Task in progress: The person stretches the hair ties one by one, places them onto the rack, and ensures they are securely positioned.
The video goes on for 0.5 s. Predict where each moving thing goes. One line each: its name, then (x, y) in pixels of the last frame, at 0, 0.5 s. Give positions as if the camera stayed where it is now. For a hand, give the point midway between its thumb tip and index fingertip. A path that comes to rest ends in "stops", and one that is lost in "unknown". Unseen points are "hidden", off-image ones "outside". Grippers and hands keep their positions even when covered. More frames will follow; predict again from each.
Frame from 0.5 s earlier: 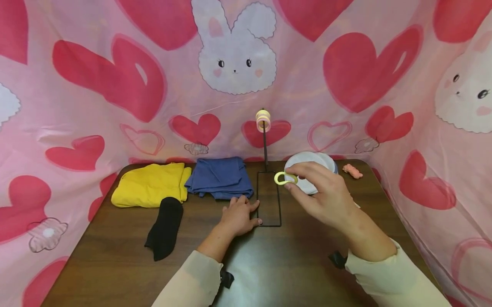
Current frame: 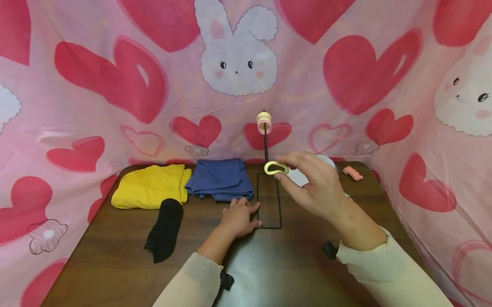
yellow hair tie: (275, 168) (270, 149)
right hand: (277, 169) (272, 152)

